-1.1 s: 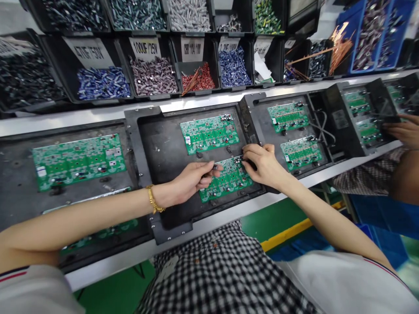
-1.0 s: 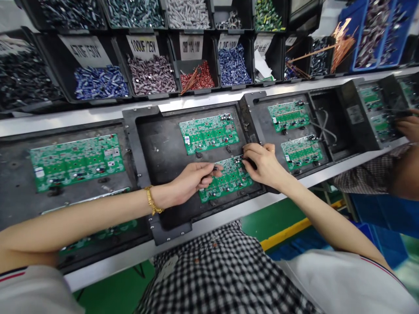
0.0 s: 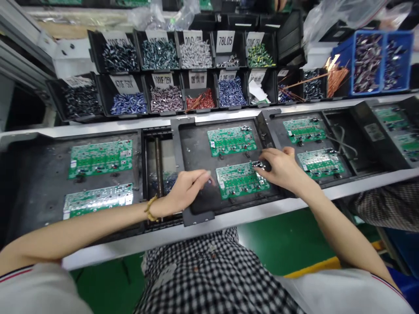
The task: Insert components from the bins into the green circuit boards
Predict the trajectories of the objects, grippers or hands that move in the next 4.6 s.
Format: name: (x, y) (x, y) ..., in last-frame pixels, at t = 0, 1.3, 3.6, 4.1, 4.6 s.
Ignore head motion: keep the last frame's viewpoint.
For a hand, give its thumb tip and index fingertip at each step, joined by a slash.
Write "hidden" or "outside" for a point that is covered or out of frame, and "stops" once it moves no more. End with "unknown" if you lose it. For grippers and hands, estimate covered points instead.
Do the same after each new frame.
black tray with two green circuit boards: (226, 163) (229, 162) (318, 143) stops
black tray with two green circuit boards: (75, 183) (67, 191) (242, 165) stops
bunch of copper strips: hidden hidden (338, 71) (397, 45) (268, 85)
left hand: (209, 173)/(211, 187) (147, 208)/(130, 226) unknown
right hand: (254, 165)/(255, 165) (230, 186)/(230, 188) (342, 72)/(349, 72) (399, 46)/(407, 37) (270, 82)/(249, 82)

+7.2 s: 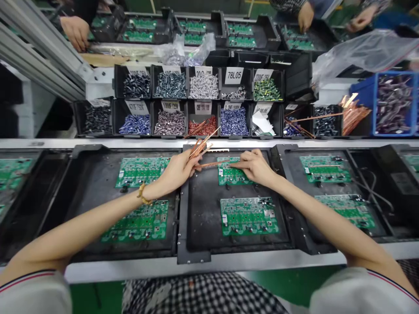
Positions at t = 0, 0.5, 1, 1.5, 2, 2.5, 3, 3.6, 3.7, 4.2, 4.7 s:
bunch of copper strips: (198, 150) (193, 146) (185, 142) (172, 141) (199, 158) (208, 160) (208, 145) (216, 175) (217, 176) (232, 187) (206, 177)
single copper strip: (219, 163) (220, 157) (218, 158) (206, 151) (233, 167) (236, 168) (244, 172) stops
single copper strip: hidden hidden hidden hidden hidden hidden hidden hidden hidden (271, 198) (250, 234)
left hand: (200, 158)/(201, 157) (200, 156)/(197, 158) (193, 152)/(191, 158) (179, 150)/(177, 154) (203, 165)/(204, 165) (210, 168)/(211, 168) (211, 160)/(213, 159) (219, 186)/(216, 187) (221, 188)/(217, 189) (229, 195)/(224, 204) (208, 187)/(207, 192)
right hand: (240, 165)/(228, 166) (238, 165)/(227, 167) (233, 167)/(227, 166) (218, 153)/(212, 156) (248, 174)/(233, 177) (244, 177)/(233, 175) (256, 207)/(251, 210) (255, 212)/(244, 210) (254, 213)/(245, 212) (257, 184)/(248, 185) (255, 224)/(237, 222)

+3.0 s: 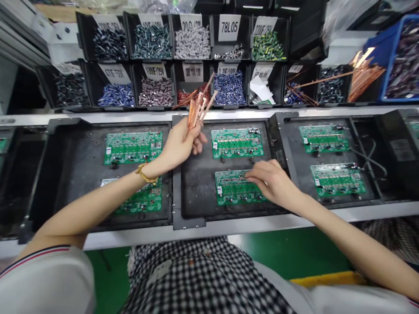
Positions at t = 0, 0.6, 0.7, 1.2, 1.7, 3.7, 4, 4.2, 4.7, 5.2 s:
black tray with two green circuit boards: (229, 170) (229, 170) (229, 170) (229, 170) (229, 170) (229, 170) (229, 170) (229, 170) (260, 170) (264, 167)
black tray with two green circuit boards: (108, 174) (108, 174) (108, 174) (108, 174) (108, 174) (108, 174) (126, 176) (134, 176) (155, 178) (162, 176)
bunch of copper strips: (198, 112) (208, 145) (209, 146) (225, 156) (196, 146) hidden hidden hidden (96, 187) (116, 151)
single copper strip: hidden hidden hidden (261, 151) (241, 195) (235, 194) (243, 193) (246, 192) (256, 191) (268, 190)
left hand: (202, 128)/(204, 128) (211, 157)/(208, 158) (213, 158)/(209, 160) (222, 165)/(217, 174) (200, 157)/(198, 162) unknown
right hand: (250, 176)/(245, 180) (249, 182)/(238, 182) (248, 184)/(240, 183) (251, 149)/(241, 153) (249, 193)/(231, 193) (247, 195)/(232, 192) (258, 196)/(237, 192) (234, 203)/(217, 189) (199, 219)/(204, 222) (140, 158)/(139, 152)

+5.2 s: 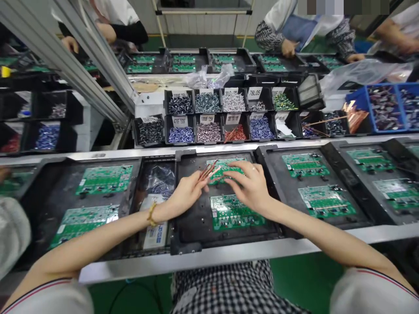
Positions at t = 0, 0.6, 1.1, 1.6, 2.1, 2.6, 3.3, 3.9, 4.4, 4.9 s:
bunch of copper strips: (207, 173) (194, 151) (200, 160) (212, 161) (197, 155) (198, 164) (202, 163) (200, 171) (220, 176) (242, 153)
single copper strip: hidden hidden hidden (222, 163) (226, 168) (225, 172) (230, 168) stops
single copper strip: hidden hidden hidden hidden hidden hidden (218, 187) (233, 207) stops
single copper strip: hidden hidden hidden hidden hidden hidden hidden hidden (226, 182) (254, 169)
left hand: (209, 180)/(205, 184) (198, 158)/(200, 158) (202, 165)/(202, 169) (215, 166)/(216, 168) (206, 163)/(203, 166) (205, 168)/(204, 175) (209, 171)/(209, 175) (206, 177)/(204, 183) (215, 181)/(215, 191) (241, 159)/(242, 164)
right hand: (229, 177)/(226, 172) (226, 163)/(221, 166) (231, 166)/(220, 167) (221, 158)/(221, 160) (227, 162)/(224, 165) (226, 174)/(217, 177) (233, 183)/(227, 185) (242, 205)/(230, 204) (235, 177)/(230, 173) (258, 168)/(253, 156)

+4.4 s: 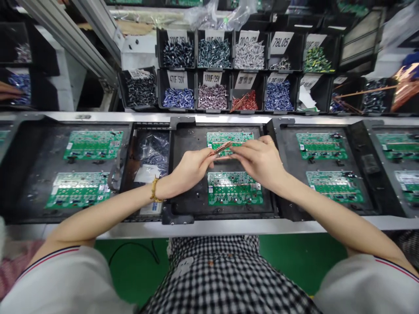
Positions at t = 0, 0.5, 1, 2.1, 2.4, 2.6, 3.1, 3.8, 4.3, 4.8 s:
bunch of copper strips: (220, 150) (251, 124) hidden (246, 102) stops
single copper strip: (226, 158) (257, 146) (256, 165) (233, 195) (262, 190) stops
handful of dark green capacitors: hidden hidden hidden (210, 67) (222, 132) (235, 172) (271, 170) (261, 183) (269, 180) (268, 175)
left hand: (214, 156)/(212, 166) (248, 131)/(248, 138) (259, 99)/(251, 98) (210, 53)/(221, 67) (232, 115)/(239, 116) (246, 157)/(247, 170) (277, 150)/(279, 168) (273, 174)/(276, 182) (280, 171)/(277, 181) (280, 168)/(275, 176)
right hand: (238, 152)/(232, 148) (267, 145)/(263, 130) (272, 173)/(267, 176) (245, 195)/(232, 193) (254, 185)/(241, 180) (265, 163)/(253, 160) (286, 163)/(283, 164) (279, 173)/(278, 175) (280, 175)/(276, 175) (283, 173)/(279, 175)

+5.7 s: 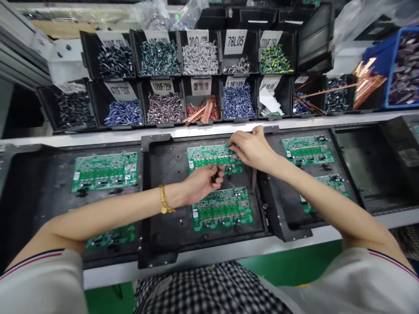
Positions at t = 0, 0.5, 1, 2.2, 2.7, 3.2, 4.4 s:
handful of dark green capacitors: (215, 177) (211, 168) (211, 167) hidden hidden hidden hidden
handful of black capacitors: hidden hidden hidden (83, 108) hidden hidden (228, 153)
left hand: (219, 166)/(225, 167) (221, 159)/(227, 158) (217, 155)/(222, 163) (87, 113)/(93, 108) unknown
right hand: (232, 146)/(230, 150) (231, 143)/(228, 147) (225, 149)/(226, 152) (236, 145)/(233, 149) (236, 145)/(230, 150) (236, 104)/(235, 106) (236, 144)/(234, 145)

